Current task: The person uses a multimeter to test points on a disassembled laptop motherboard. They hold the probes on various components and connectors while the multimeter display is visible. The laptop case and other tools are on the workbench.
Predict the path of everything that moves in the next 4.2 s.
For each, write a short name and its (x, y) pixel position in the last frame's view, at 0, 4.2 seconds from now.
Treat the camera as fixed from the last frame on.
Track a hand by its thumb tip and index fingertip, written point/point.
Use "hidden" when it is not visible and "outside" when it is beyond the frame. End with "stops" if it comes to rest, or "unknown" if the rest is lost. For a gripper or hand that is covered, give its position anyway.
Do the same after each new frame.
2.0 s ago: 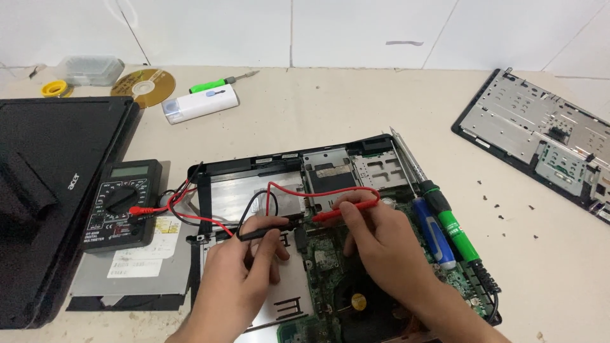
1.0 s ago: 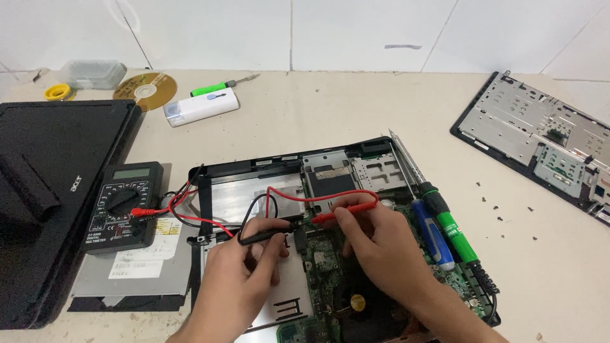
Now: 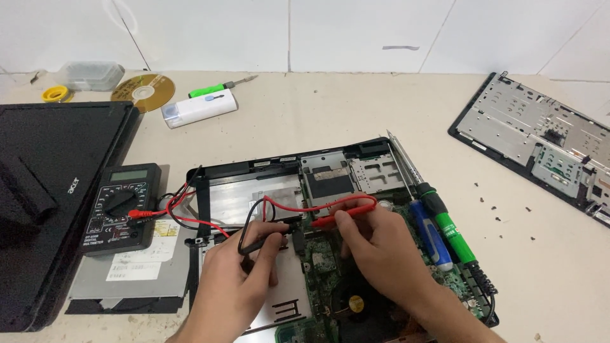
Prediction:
red multimeter probe: (341, 216) (302, 272)
black multimeter probe: (265, 242) (251, 274)
left hand: (278, 233)/(291, 233) (276, 266)/(290, 252)

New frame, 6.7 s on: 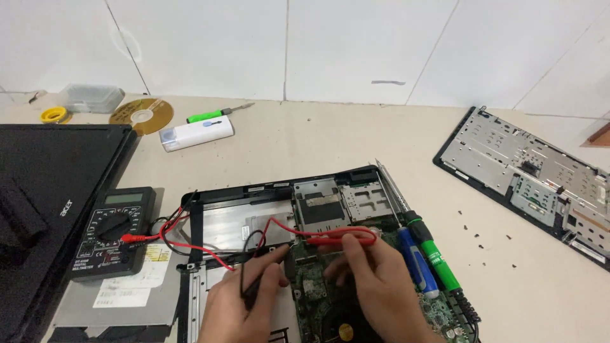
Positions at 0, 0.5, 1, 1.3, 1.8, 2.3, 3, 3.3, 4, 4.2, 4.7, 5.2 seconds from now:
black multimeter probe: (263, 273) (258, 258) stops
left hand: (273, 265)/(286, 247) (265, 261)/(277, 251) (260, 262)/(277, 257) (255, 261)/(273, 258) (262, 259)/(275, 255) (264, 256)/(278, 256) stops
right hand: (345, 235)/(326, 241) (327, 247)/(313, 246) stops

